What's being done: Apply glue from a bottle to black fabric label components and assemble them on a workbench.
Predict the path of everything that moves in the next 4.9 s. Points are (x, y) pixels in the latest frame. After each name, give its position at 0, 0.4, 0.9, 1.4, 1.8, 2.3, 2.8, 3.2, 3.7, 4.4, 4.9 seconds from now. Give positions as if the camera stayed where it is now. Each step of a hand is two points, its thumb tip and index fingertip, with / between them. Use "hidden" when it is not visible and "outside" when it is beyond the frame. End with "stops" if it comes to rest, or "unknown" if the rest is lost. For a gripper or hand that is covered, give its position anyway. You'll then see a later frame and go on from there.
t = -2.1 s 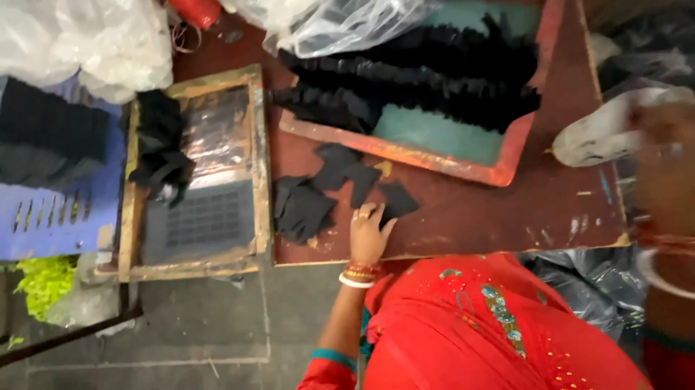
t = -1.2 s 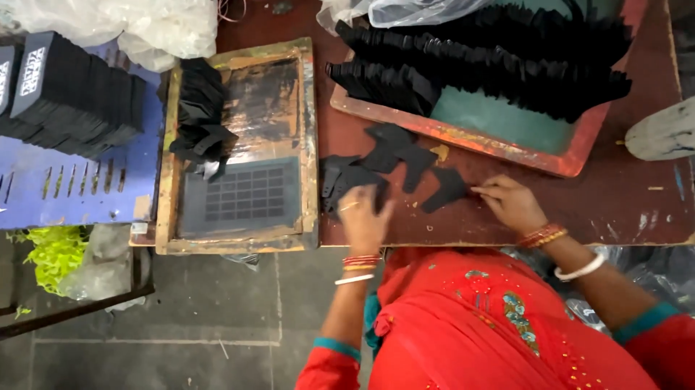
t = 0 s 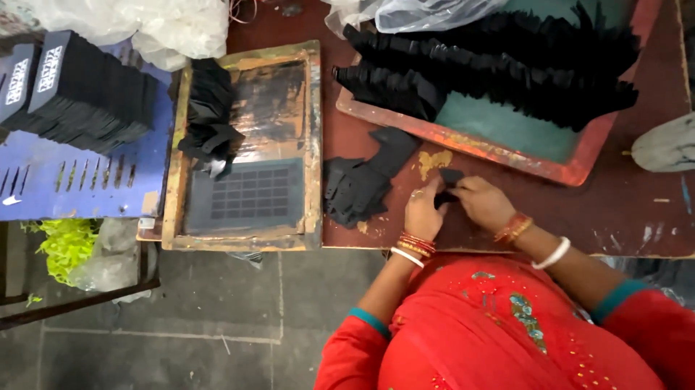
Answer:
black fabric piece: (447, 185) (433, 188) hidden hidden hidden hidden hidden hidden hidden hidden hidden
black fabric piece: (393, 146) (393, 146) (411, 146) (411, 155) stops
left hand: (445, 207)/(438, 178) (427, 206)/(410, 177) (426, 159)/(401, 138) (448, 210)/(444, 196) (442, 209)/(435, 193) (414, 208)/(394, 184) (445, 209)/(440, 195) (410, 201)/(391, 185) (445, 201)/(434, 189) (429, 196)/(420, 182) (397, 194)/(377, 176)
right hand: (465, 196)/(452, 190) (489, 212)/(478, 205) (514, 209)/(506, 200) (484, 201)/(476, 193) (478, 214)/(463, 204) (491, 208)/(481, 199) (469, 209)/(457, 199) (496, 211)/(487, 202) (475, 204)/(461, 196) (445, 187)/(433, 180) (475, 199)/(462, 192)

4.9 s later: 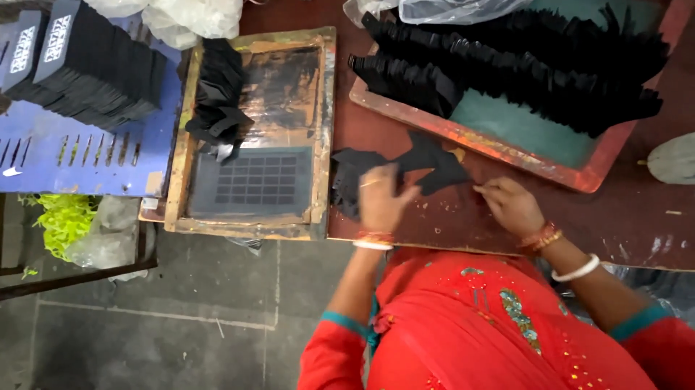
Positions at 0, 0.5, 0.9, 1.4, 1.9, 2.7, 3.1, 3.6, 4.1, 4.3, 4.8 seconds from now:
stack of black fabric pieces: (351, 177) (351, 177) (351, 177) (351, 177) (351, 177) (351, 177) (351, 177) (351, 177) (351, 177) (359, 176) (365, 180)
black fabric piece: (422, 151) (422, 151) (422, 151) (422, 151) (422, 151) (456, 176) (460, 179) (454, 176) (430, 174) hidden hidden
left hand: (410, 187)/(390, 168) (436, 185)/(428, 168) (359, 185)/(341, 179) (450, 192)/(446, 173) (416, 192)/(405, 177) (457, 198)/(454, 181) (441, 196)/(434, 182) (461, 198)/(448, 178) (422, 195)/(413, 187) (381, 198)/(353, 184) (387, 203)/(362, 179)
right hand: (487, 196)/(475, 188) (464, 190)/(451, 183) (483, 197)/(474, 189) (470, 185)/(461, 178) (500, 193)/(491, 185) (472, 190)/(462, 184) (497, 215)/(483, 207) (471, 185)/(461, 177) (438, 182)/(435, 147) (381, 171)/(376, 146) (355, 156)/(377, 139)

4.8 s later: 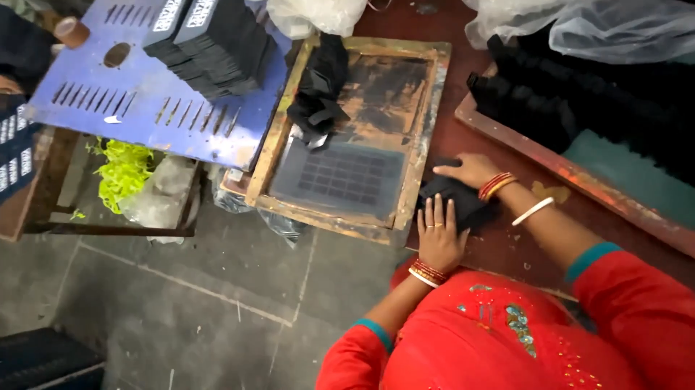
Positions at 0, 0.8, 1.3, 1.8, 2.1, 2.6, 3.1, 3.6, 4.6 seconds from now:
stack of black fabric pieces: (458, 202) (464, 195) (474, 194) (477, 194) (485, 198) (478, 192) (483, 186) (501, 203) (514, 205)
left hand: (468, 229)/(448, 199) (468, 219)/(433, 172) (466, 216)/(428, 167) (468, 218)/(450, 179) (469, 212)/(450, 177) (466, 208)/(460, 180) (473, 213)/(458, 174) (487, 230)/(469, 188) (497, 233)/(476, 193)
right hand: (438, 174)/(460, 162) (472, 219)/(470, 180) (484, 212)/(467, 172) (486, 209)/(465, 171) (495, 208)/(482, 161) (494, 207)/(488, 200) (489, 206)/(494, 162) (501, 224)/(499, 167) (514, 225)/(516, 166)

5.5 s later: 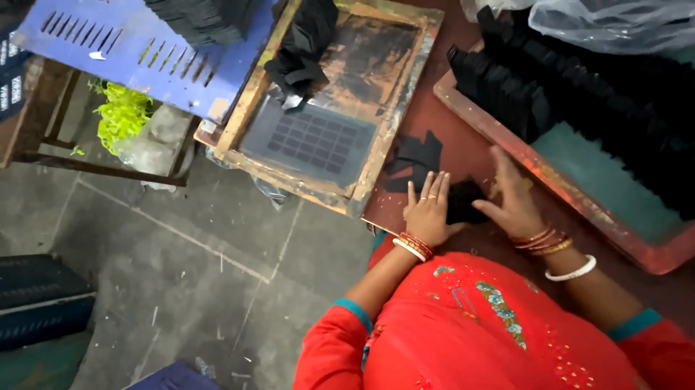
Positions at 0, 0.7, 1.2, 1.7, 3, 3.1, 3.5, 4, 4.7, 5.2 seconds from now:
stack of black fabric pieces: (465, 203) (469, 199) (470, 185) (483, 197) (342, 155) (341, 156) (344, 163) (349, 163) (373, 178) (342, 161)
loose black fabric pieces: (295, 73) (295, 73) (295, 73) (295, 73) (284, 70) (296, 74) (297, 77) (312, 54) (322, 139) hidden
left hand: (466, 226)/(448, 174) (458, 223)/(454, 180) (465, 204)/(454, 159) (473, 217)/(467, 168) (296, 99)/(291, 82) (304, 91)/(304, 73) (308, 80)/(315, 71) (308, 67)/(314, 63) (315, 152)/(319, 144) (320, 162)/(334, 151)
right hand: (468, 209)/(483, 157) (469, 222)/(470, 172) (461, 206)/(477, 153) (478, 219)/(490, 162) (338, 174)/(351, 141) (338, 176)/(351, 143) (340, 181)/(355, 149) (343, 182)/(359, 148) (373, 200)/(389, 158) (339, 182)/(348, 148)

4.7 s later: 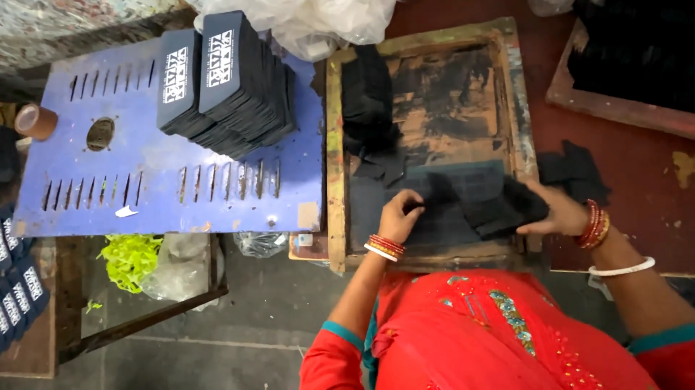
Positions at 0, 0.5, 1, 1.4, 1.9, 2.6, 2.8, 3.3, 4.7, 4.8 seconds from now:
stack of black fabric pieces: (506, 209) (466, 207) (458, 210) (459, 218) (413, 231) (412, 231) (411, 231) (394, 201) (369, 134) (369, 143)
left hand: (423, 209)/(423, 199) (443, 217)/(444, 198) (452, 231)/(434, 183) (454, 236)/(440, 200) (414, 251)/(399, 219) (418, 249)/(399, 218) (417, 248)/(399, 218) (399, 219)/(383, 187) (380, 161)/(354, 121) (381, 163)/(360, 123)
right hand: (520, 233)/(514, 182) (476, 230)/(465, 190) (464, 234)/(455, 172) (465, 240)/(448, 183) (396, 171)/(388, 153) (376, 180)/(371, 144) (374, 174)/(369, 139) (385, 125)/(385, 98) (380, 140)/(393, 108) (371, 143)/(388, 116)

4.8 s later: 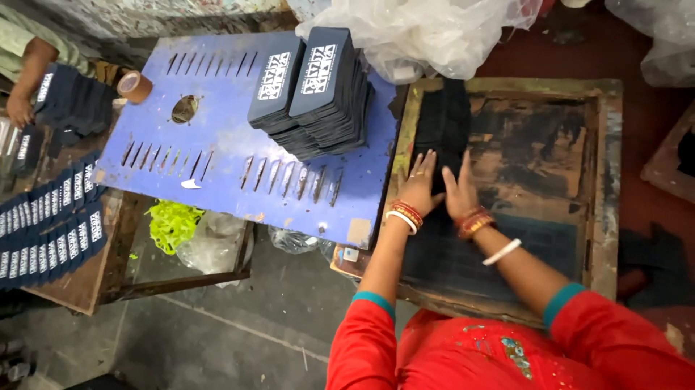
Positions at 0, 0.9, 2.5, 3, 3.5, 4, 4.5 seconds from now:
stack of black fabric pieces: (443, 177) (469, 171) stops
small bunch of black fabric pieces: (652, 263) (652, 263) (678, 279) (663, 252) (632, 218) (675, 240) outside
left hand: (445, 196)/(433, 151) (440, 204)/(421, 164) outside/(665, 290) (658, 270)/(641, 248) (668, 258)/(645, 237) (692, 273)/(684, 253) outside
right hand: (441, 174)/(464, 151) (502, 161)/(497, 147) (686, 273)/(685, 243) unknown

